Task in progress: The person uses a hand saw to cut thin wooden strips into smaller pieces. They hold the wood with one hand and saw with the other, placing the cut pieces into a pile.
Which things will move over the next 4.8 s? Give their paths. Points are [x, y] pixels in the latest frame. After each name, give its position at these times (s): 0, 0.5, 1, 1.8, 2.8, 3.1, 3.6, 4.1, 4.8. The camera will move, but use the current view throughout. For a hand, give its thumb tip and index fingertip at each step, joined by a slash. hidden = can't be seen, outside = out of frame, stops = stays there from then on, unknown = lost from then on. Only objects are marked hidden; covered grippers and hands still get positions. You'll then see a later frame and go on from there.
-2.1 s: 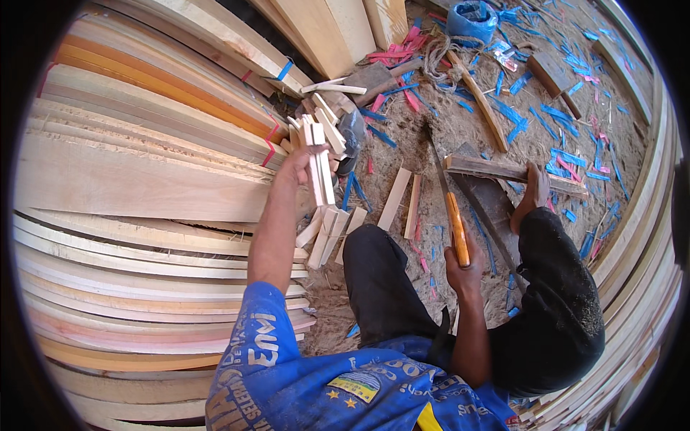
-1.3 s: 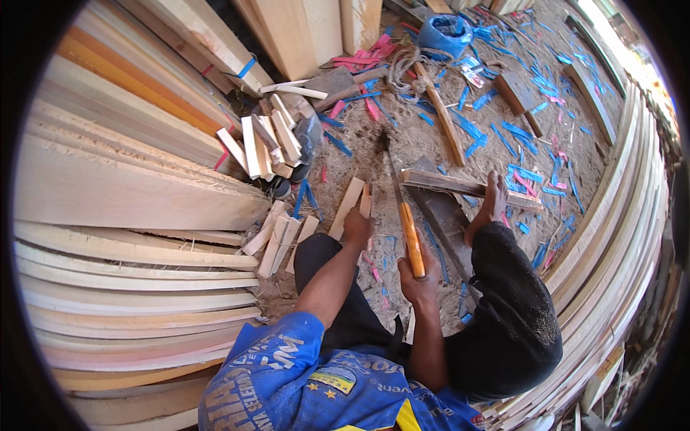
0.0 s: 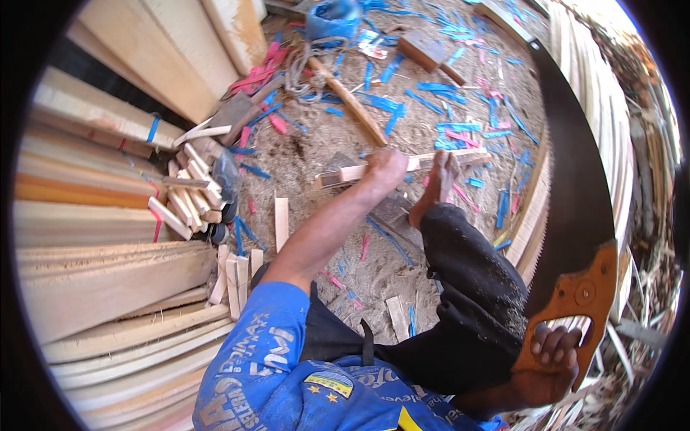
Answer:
hand saw with orange wooden handle: [580, 215] [567, 197] [566, 195] [563, 194] [558, 218] [540, 217] [567, 215] [567, 230] [579, 232]
bundle of long wooden strips: [408, 167] [403, 167] [402, 167] [403, 166] [379, 174] [378, 173] [369, 163] [282, 166] [409, 177]
short flat wooden piece: [379, 168] [367, 171] [364, 172] [362, 172] [310, 208] [311, 206] [308, 195] [262, 239] [394, 252]
single long pale wooden strip: hidden hidden hidden hidden hidden hidden [363, 186] [353, 147] [353, 147]
left hand: [395, 167]/[395, 167] [380, 169]/[381, 169] [375, 172]/[378, 170] [377, 165]/[378, 159] [322, 200]/[322, 191] [323, 199]/[323, 190] [328, 202]/[319, 185] [283, 217]/[283, 209] [415, 237]/[409, 227]
right hand: [573, 356]/[564, 356] [577, 352]/[571, 354] [593, 338]/[586, 346] [569, 345]/[565, 351] [543, 374]/[538, 369] [532, 366]/[528, 363] [541, 359]/[541, 344] [546, 369]/[538, 370] [554, 357]/[551, 351]

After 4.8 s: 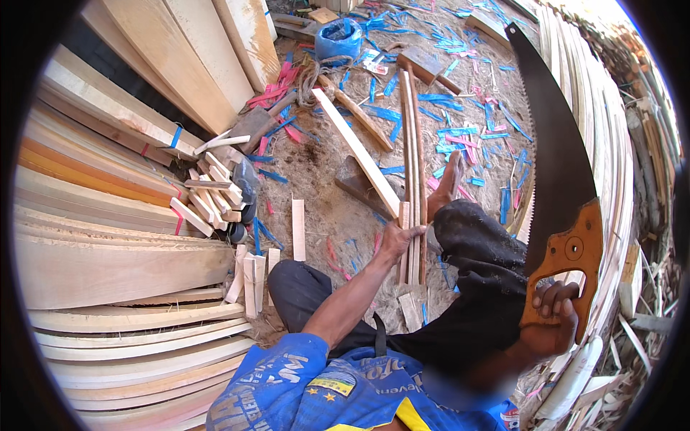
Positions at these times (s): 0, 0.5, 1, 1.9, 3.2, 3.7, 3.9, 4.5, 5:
hand saw with orange wooden handle: [563, 183] [553, 172] [503, 203] [604, 219] [394, 224] [373, 225] [374, 220] [397, 211] [390, 213]
bundle of long wooden strips: [413, 175] [294, 159] [253, 196] [396, 193] [383, 195] [370, 177] [372, 185] stops
short flat wooden piece: [403, 241] [294, 217] [276, 275] [340, 207] [341, 208] [319, 199] [319, 201] [329, 203] [328, 201]
left hand: [422, 227]/[416, 220] [311, 198]/[306, 193] [289, 256]/[284, 243] [351, 209]/[352, 201] [352, 203]/[351, 202] [328, 197]/[328, 194] [328, 199]/[329, 194] [340, 201]/[339, 197] [340, 203]/[338, 195]
right hand: [565, 305]/[561, 301] [561, 311]/[556, 316] [519, 359]/[515, 359] [559, 369]/[552, 366] [441, 314]/[461, 281] [418, 318]/[434, 284] [418, 310]/[435, 277] [425, 304]/[441, 271] [422, 303]/[437, 270]

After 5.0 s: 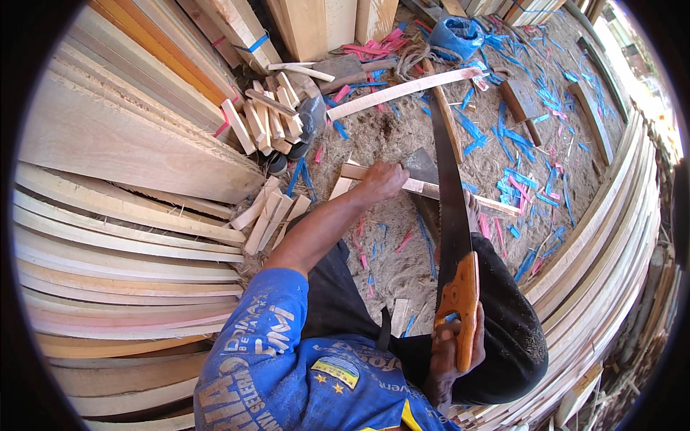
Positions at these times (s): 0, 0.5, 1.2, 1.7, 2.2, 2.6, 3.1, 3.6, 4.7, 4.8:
hand saw with orange wooden handle: [455, 226] [447, 240] [402, 258] [381, 227] [391, 230] [402, 236] [408, 252] [403, 256] [398, 294] [400, 280]
bundle of long wooden strips: [431, 190] [436, 190] [433, 188] [407, 179] [398, 177] [402, 179] [421, 187] [428, 188] [434, 191] [435, 192]
short flat wooden piece: [383, 178] [371, 182] [354, 182] [345, 183] [350, 184] [353, 182] [351, 180] [346, 181] stops
left hand: [394, 186]/[396, 178] [380, 187]/[384, 180] [359, 192]/[360, 180] [358, 198]/[361, 190] [365, 197]/[367, 196] [364, 199]/[365, 193] [364, 187]/[368, 173] [363, 189]/[369, 171] [358, 187]/[359, 179] [358, 188]/[359, 179]
right hand: [442, 323]/[468, 299] [435, 329]/[461, 306] [389, 323]/[413, 295] [372, 298]/[393, 266] [412, 231]/[430, 197] [432, 168]/[445, 140] [404, 321]/[431, 292] [396, 318]/[420, 288] [387, 321]/[406, 288] [387, 318]/[406, 285]

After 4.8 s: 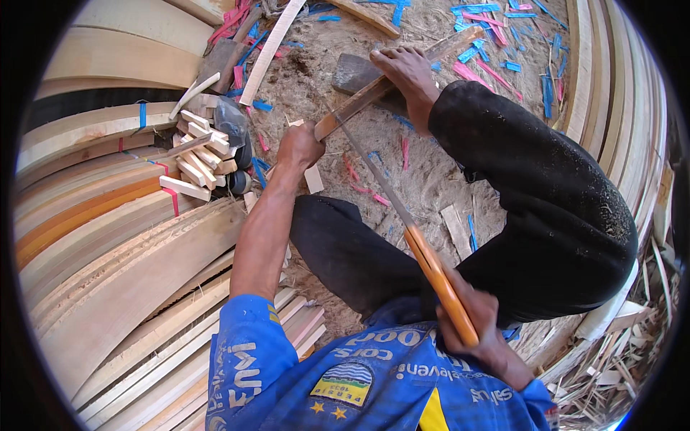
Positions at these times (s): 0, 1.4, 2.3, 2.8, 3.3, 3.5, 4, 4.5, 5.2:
hand saw with orange wooden handle: [406, 219] [364, 138] [354, 127] [366, 160] [466, 106] [603, 30] hidden [598, 46] outside
bundle of long wooden strips: [372, 94] [394, 85] [394, 86] [393, 75] [393, 75] [393, 75] [393, 75] [393, 75] [359, 94]
short flat wooden piece: [304, 147] [304, 140] [304, 139] [310, 157] [159, 167] [222, 127] [317, 139] [286, 156] [344, 105]
bunch of short wooden pieces: hidden hidden hidden [317, 158] [173, 160] [186, 145] stops
left hand: [318, 141]/[314, 132] [320, 136]/[313, 130] [319, 137]/[314, 128] [325, 161]/[320, 152] [163, 134]/[167, 140] [236, 97]/[233, 102] [329, 113]/[327, 112] [296, 128]/[291, 130] [370, 108]/[360, 100]
right hand: [419, 270]/[415, 223] [396, 211]/[391, 162] [389, 202]/[389, 150] [395, 227]/[394, 186] [595, 311]/[590, 252] [643, 300]/[638, 278] [658, 321]/[642, 316] [652, 315]/[640, 311] unknown

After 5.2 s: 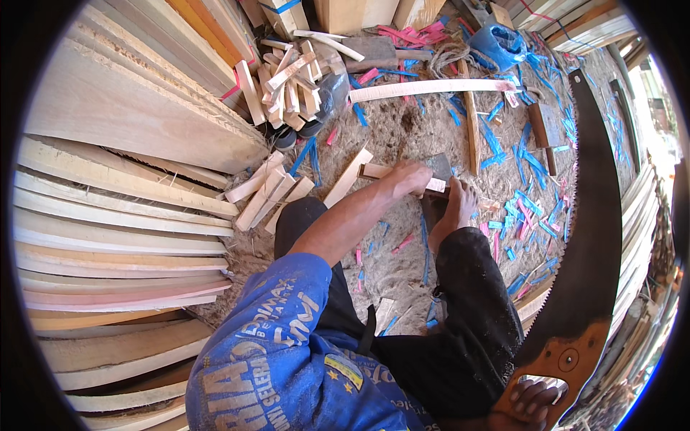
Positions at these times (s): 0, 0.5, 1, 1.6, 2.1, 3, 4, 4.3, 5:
hand saw with orange wooden handle: [591, 264] [587, 262] [574, 272] [436, 269] [407, 304] [402, 282] [412, 209] [414, 245] [406, 217]
bundle of long wooden strips: [431, 189] [429, 188] [427, 189] [418, 190] [420, 189] [417, 186] [413, 188] [406, 215] [406, 186]
short flat wooden piece: [404, 177] [400, 176] [392, 179] [358, 173] [358, 171] [360, 162] [355, 165] [357, 206] [356, 172]
left hand: [417, 197]/[416, 184] [413, 194]/[414, 180] [401, 189]/[401, 182] [366, 180]/[368, 172] [370, 178]/[370, 170] [369, 172]/[369, 164] [369, 180]/[366, 167] [372, 223]/[370, 208] [368, 186]/[368, 173]
right hand: [535, 424]/[536, 414] [549, 404]/[547, 400] [537, 406]/[528, 404] [405, 348]/[437, 326] [392, 371]/[419, 347] [380, 349]/[409, 323] [384, 268]/[413, 240] [394, 304]/[420, 277] [389, 273]/[412, 249]

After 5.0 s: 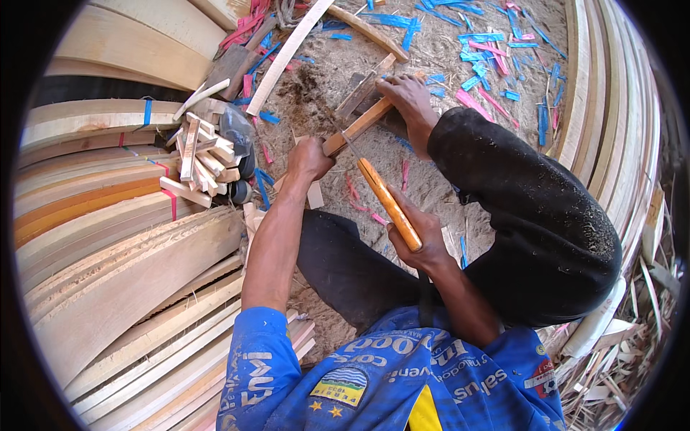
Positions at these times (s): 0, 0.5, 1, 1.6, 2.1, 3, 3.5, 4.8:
hand saw with orange wooden handle: [363, 164] [361, 163] [361, 152] [391, 212] [429, 270] [520, 116] hidden [641, 177]
bundle of long wooden strips: [347, 136] [343, 144] [339, 133] [339, 130] [344, 128] [377, 106] stops
short flat wooden piece: [310, 161] [311, 168] [306, 156] [302, 155] [305, 151] [170, 172] [274, 130] [369, 103]
left hand: [329, 161]/[322, 151] [326, 159]/[322, 152] [323, 153]/[318, 143] [320, 150]/[314, 144] [319, 148]/[315, 142] [166, 138]/[176, 140] [297, 110]/[287, 108] [388, 110]/[375, 87]
right hand: [396, 224]/[394, 186] [394, 224]/[392, 182] [389, 216]/[390, 173] [421, 283]/[423, 238] [449, 322]/[456, 284] [584, 289]/[581, 236] [653, 316]/[642, 314] [654, 297]/[646, 297]

